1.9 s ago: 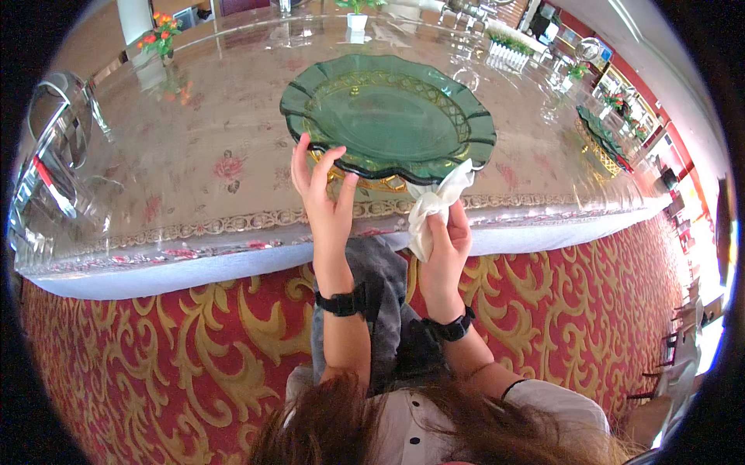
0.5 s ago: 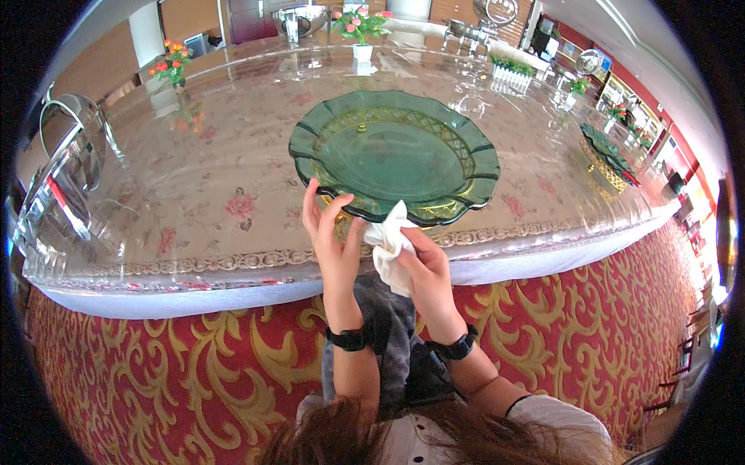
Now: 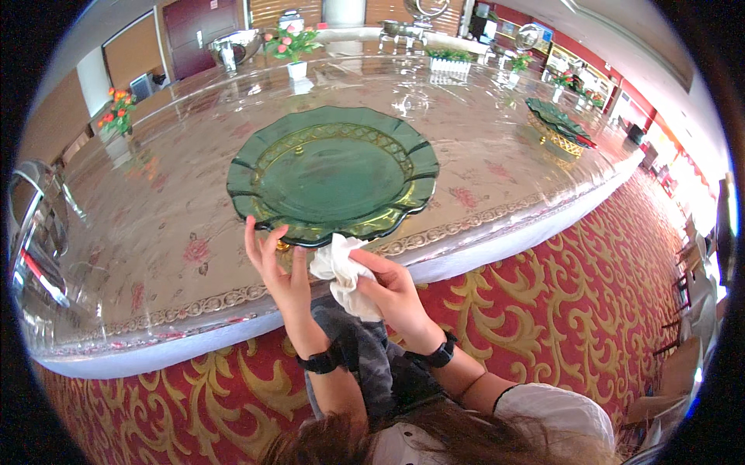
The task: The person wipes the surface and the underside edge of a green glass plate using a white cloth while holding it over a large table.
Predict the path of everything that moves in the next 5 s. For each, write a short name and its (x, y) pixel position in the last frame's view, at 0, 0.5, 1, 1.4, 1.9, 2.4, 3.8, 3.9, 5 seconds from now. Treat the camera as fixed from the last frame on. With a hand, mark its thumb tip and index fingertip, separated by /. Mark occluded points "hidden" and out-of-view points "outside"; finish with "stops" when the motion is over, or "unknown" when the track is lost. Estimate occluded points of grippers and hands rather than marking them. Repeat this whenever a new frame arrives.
white cloth: (345, 273) (399, 177) (342, 212) (366, 217) (394, 196) (333, 214) (371, 207) (379, 201) (326, 216)
left hand: (300, 245)/(285, 228) (300, 242)/(283, 226) (301, 254)/(283, 229) (307, 256)/(303, 230) (306, 256)/(306, 234) (305, 254)/(302, 233) (305, 253)/(307, 233) (305, 252)/(307, 233) (302, 253)/(301, 233)
right hand: (355, 280)/(343, 254) (422, 194)/(408, 178) (363, 218)/(359, 218) (394, 235)/(373, 226) (421, 204)/(408, 200) (331, 225)/(344, 224) (377, 217)/(379, 214) (389, 209)/(390, 205) (325, 226)/(337, 231)

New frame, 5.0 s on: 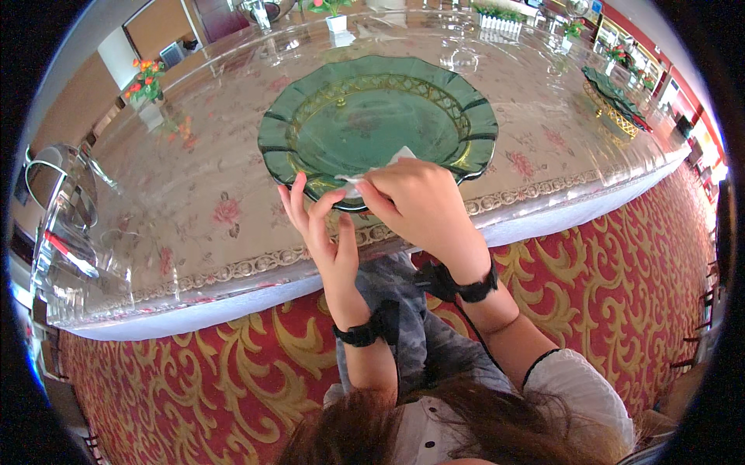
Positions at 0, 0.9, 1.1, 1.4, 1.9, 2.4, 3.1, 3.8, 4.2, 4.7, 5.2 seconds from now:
white cloth: (370, 177) (363, 187) (408, 173) (434, 162) (367, 187) (457, 153) (427, 168) (418, 172) (474, 145) (428, 158) (454, 153)
right hand: (369, 188)/(383, 193) (367, 216)/(363, 202) (408, 202)/(402, 189) (432, 180)/(431, 171) (368, 217)/(363, 201) (462, 162)/(458, 157) (424, 192)/(425, 187) (413, 199)/(415, 189) (477, 162)/(472, 157) (429, 174)/(430, 172) (467, 161)/(463, 157)

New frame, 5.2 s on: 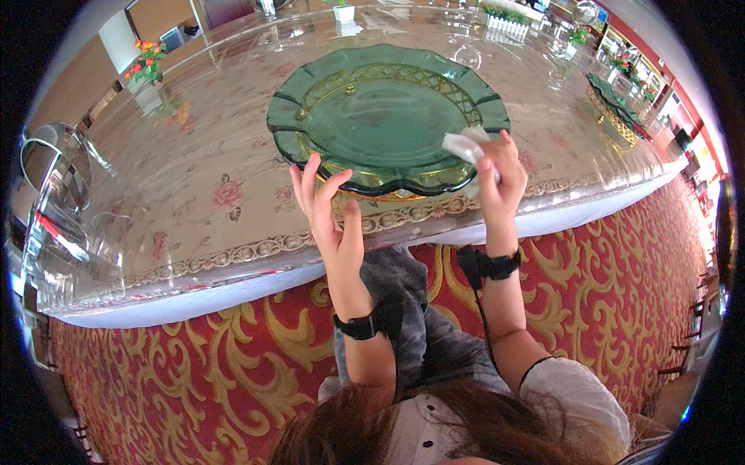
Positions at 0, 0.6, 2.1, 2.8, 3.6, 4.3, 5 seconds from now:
white cloth: (468, 145) (476, 139) (431, 162) (433, 161) (473, 145) (510, 140) (447, 204)
right hand: (480, 154)/(476, 150) (487, 143)/(479, 145) (424, 159)/(442, 175) (426, 164)/(441, 179) (475, 157)/(466, 155) (504, 160)/(512, 144) (451, 206)/(457, 180)

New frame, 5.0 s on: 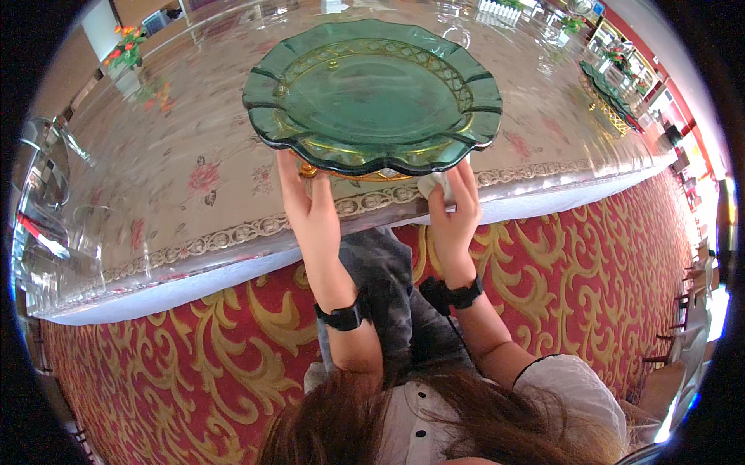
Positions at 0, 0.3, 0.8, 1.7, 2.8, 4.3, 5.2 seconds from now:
white cloth: (434, 185) (447, 185) (426, 190) (423, 191) (414, 193) (402, 190) (402, 197)
left hand: (323, 173)/(282, 141) (339, 170)/(293, 140) (340, 168)/(299, 138) (347, 189)/(347, 179) (383, 179)/(366, 155) stops
right hand: (438, 187)/(445, 160) (445, 200)/(447, 168) (431, 208)/(424, 186) (430, 212)/(420, 196) (411, 198)/(415, 179) (391, 189)/(395, 176) (394, 200)/(396, 182)

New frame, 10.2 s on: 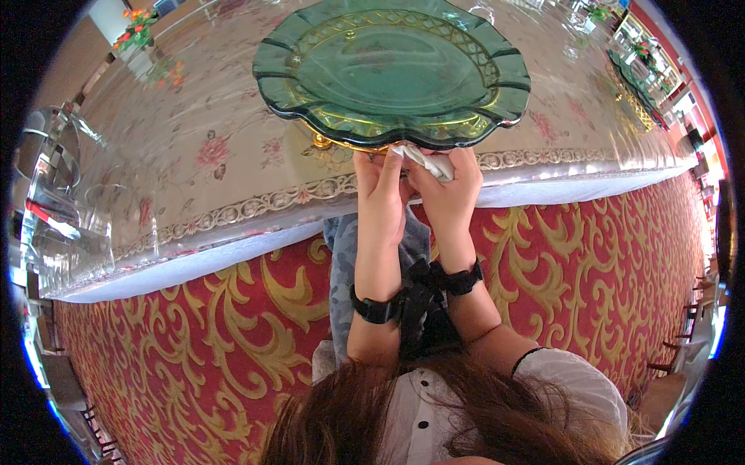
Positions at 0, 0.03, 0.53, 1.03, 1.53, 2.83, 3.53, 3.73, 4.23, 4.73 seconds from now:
white cloth: (426, 163) (427, 163) (439, 161) (448, 185) (474, 169) (458, 172) (459, 168) (462, 163) stops
left hand: (392, 149)/(385, 131) (392, 149)/(385, 132) (393, 147)/(386, 130) (399, 149)/(385, 131) (438, 152)/(433, 136) (427, 150)/(428, 135) (428, 153)/(426, 137) (428, 151)/(427, 135) stops
right hand: (413, 163)/(425, 153) (413, 163)/(425, 153) (417, 161)/(430, 147) (436, 184)/(438, 164) (462, 169)/(464, 148) (444, 172)/(445, 155) (442, 169)/(444, 151) (444, 160)/(448, 143) (445, 164)/(448, 146) (440, 156)/(445, 147)

